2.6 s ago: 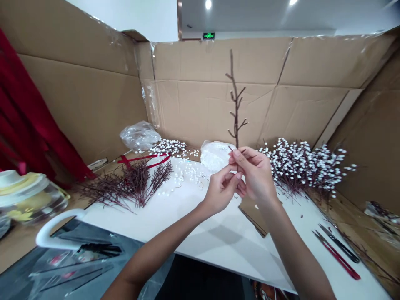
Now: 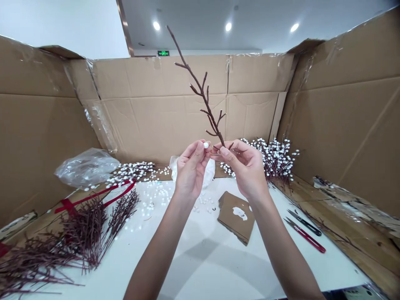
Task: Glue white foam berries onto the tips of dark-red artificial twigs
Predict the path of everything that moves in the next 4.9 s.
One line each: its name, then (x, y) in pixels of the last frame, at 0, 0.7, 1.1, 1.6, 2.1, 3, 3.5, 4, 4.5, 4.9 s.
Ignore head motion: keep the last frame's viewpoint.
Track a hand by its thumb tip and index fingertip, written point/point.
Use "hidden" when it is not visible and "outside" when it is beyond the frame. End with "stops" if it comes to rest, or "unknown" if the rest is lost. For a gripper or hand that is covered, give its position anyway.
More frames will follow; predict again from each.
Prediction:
dark-red artificial twig: (212, 119) (208, 126) (211, 124) (214, 126) (214, 126) (212, 129) (199, 131) (213, 116) (218, 119) (233, 119)
white foam berry: (206, 145) (208, 146) (209, 147) (212, 148) (211, 148) (214, 149) (203, 146) (214, 133) (226, 130) (239, 137)
left hand: (203, 143)/(203, 143) (205, 144)/(207, 145) (207, 147)/(206, 147) (210, 149)/(209, 147) (208, 149)/(209, 150) (213, 151)/(211, 151) (200, 146)/(200, 146) (225, 177)/(226, 161) (233, 175)/(231, 186) (234, 176)/(232, 189)
right hand: (220, 150)/(222, 155) (215, 152)/(221, 158) (216, 151)/(219, 155) (218, 150)/(223, 157) (219, 151)/(220, 156) (217, 151)/(219, 158) (211, 154)/(211, 152) (222, 144)/(220, 145) (223, 143)/(219, 146) (230, 139)/(228, 140)

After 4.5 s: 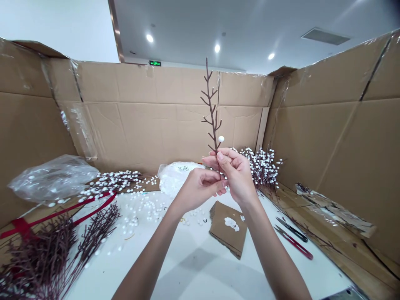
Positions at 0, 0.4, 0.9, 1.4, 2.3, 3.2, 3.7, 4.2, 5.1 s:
dark-red artificial twig: (214, 128) (227, 129) (227, 130) (216, 136) (213, 137) (210, 133) (210, 139) stops
white foam berry: (221, 139) (234, 146) (235, 149) (228, 153) (228, 154) (226, 153) (223, 156) (224, 158) (226, 160)
white foam berry: hidden hidden hidden hidden hidden (201, 159) (206, 150) (210, 152) (212, 154)
left hand: (228, 184)/(226, 196) (229, 186)/(227, 199) (224, 191)/(222, 199) (181, 206)/(181, 207) (171, 226)/(170, 225) (201, 161)/(200, 159) (204, 150)/(208, 151) (208, 152)/(212, 153) (212, 155)/(213, 154)
right hand: (219, 152)/(215, 155) (226, 148)/(223, 149) (227, 148)/(225, 149) (219, 152)/(217, 156) (218, 155)/(215, 157) (216, 155)/(215, 157) (218, 159)/(212, 155) (221, 161)/(212, 153) (222, 162)/(213, 154)

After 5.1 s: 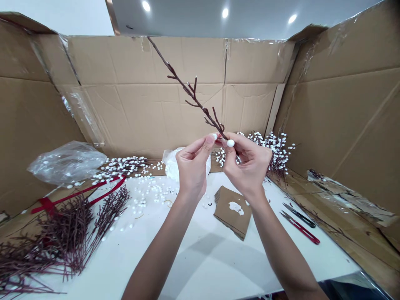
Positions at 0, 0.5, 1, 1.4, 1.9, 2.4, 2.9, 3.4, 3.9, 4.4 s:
dark-red artificial twig: (211, 118) (209, 120) (200, 124) (201, 140) (203, 137) (222, 124) (223, 123) (219, 129) (202, 152) (197, 151)
white foam berry: (231, 143) (229, 143) (206, 142) (201, 156) (203, 158) (211, 146) (214, 146) (215, 149) (205, 169) (200, 173)
white foam berry: (214, 136) (215, 137) (199, 132) hidden hidden hidden hidden hidden hidden hidden
left hand: (214, 137)/(216, 136) (216, 138)/(217, 137) (200, 133)/(201, 134) (205, 147)/(206, 145) (208, 148)/(208, 146) (214, 171)/(220, 157) (226, 171)/(222, 177) (220, 178)/(225, 175) (164, 195)/(164, 196) (165, 205)/(168, 205)
right hand: (226, 146)/(216, 136) (227, 147)/(216, 136) (206, 157)/(208, 143) (214, 147)/(210, 138) (205, 148)/(205, 143) (216, 138)/(221, 139) (218, 136)/(222, 142) (214, 138)/(216, 142) (200, 159)/(204, 164) (194, 163)/(203, 168)

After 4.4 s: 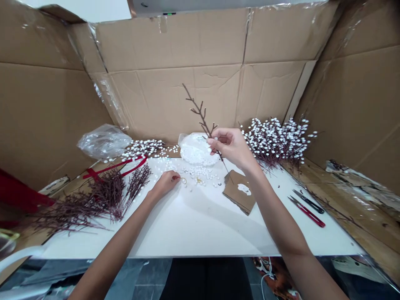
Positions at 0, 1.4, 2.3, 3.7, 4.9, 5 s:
dark-red artificial twig: (208, 131) (206, 134) (224, 120) (226, 117) stops
white foam berry: (209, 150) (215, 153) (225, 142) (222, 136) hidden hidden
white foam berry: hidden hidden (207, 128) (216, 119) stops
left hand: (179, 180)/(181, 181) (179, 176)/(180, 176) (208, 128)/(204, 129) (216, 117)/(216, 120) stops
right hand: (205, 141)/(212, 146) (205, 139)/(205, 145) (218, 124)/(222, 132) (220, 128)/(222, 135) (224, 127)/(226, 137) (223, 127)/(224, 137)

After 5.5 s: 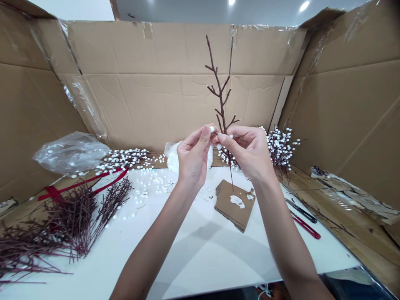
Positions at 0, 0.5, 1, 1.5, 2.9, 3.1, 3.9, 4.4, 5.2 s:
dark-red artificial twig: (224, 122) (225, 120) (226, 120) (225, 117) (235, 118) (236, 117) (244, 117) (246, 116) (237, 117)
white foam berry: (212, 129) (215, 130) (216, 130) (214, 123) (243, 127) (243, 127) (251, 128) (254, 128) (247, 130)
left hand: (212, 127)/(214, 131) (216, 128)/(216, 131) (216, 130)/(216, 129) (221, 164)/(223, 144) (226, 165)/(223, 176) (226, 165)/(225, 175) (186, 196)/(184, 196) (193, 171)/(191, 169) (216, 121)/(216, 125)
right hand: (215, 135)/(223, 149) (217, 134)/(221, 147) (216, 134)/(221, 147) (216, 132)/(215, 142) (230, 122)/(229, 132) (230, 123)/(228, 132) (236, 124)/(233, 131) (237, 123)/(236, 133) (228, 126)/(227, 135)

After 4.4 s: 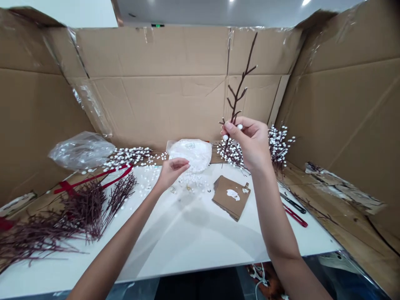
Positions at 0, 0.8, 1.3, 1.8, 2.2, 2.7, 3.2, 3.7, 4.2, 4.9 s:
dark-red artificial twig: (233, 117) (226, 118) (224, 119) (222, 120) (222, 121) (222, 118) (225, 118) (226, 115) (220, 123) (218, 124)
white foam berry: (225, 137) hidden hidden hidden hidden (215, 140) (220, 141) (222, 140) (219, 146) (217, 147)
white foam berry: (240, 127) (234, 129) (234, 130) (231, 132) (231, 132) (229, 131) (234, 130) (236, 127) (230, 133) (229, 132)
white foam berry: hidden (209, 124) (211, 126) (211, 126) (212, 126) (210, 126) (212, 127) (213, 125) (208, 133) (207, 134)
white foam berry: hidden hidden hidden hidden hidden hidden hidden hidden (200, 122) (207, 127)
left hand: (192, 166)/(190, 165) (208, 121)/(210, 125) (210, 123)/(210, 127) (211, 125)/(209, 126) (212, 126)/(210, 126) (208, 124)/(208, 126) (194, 186)/(193, 187) (195, 189)/(195, 189) (201, 125)/(195, 122) (207, 124)/(204, 125)
right hand: (225, 123)/(226, 131) (218, 126)/(218, 133) (219, 127)/(216, 133) (217, 129)/(214, 134) (216, 128)/(213, 132) (213, 127)/(215, 131) (217, 126)/(217, 129) (217, 126)/(219, 130) (213, 132)/(215, 140) (211, 132)/(214, 141)

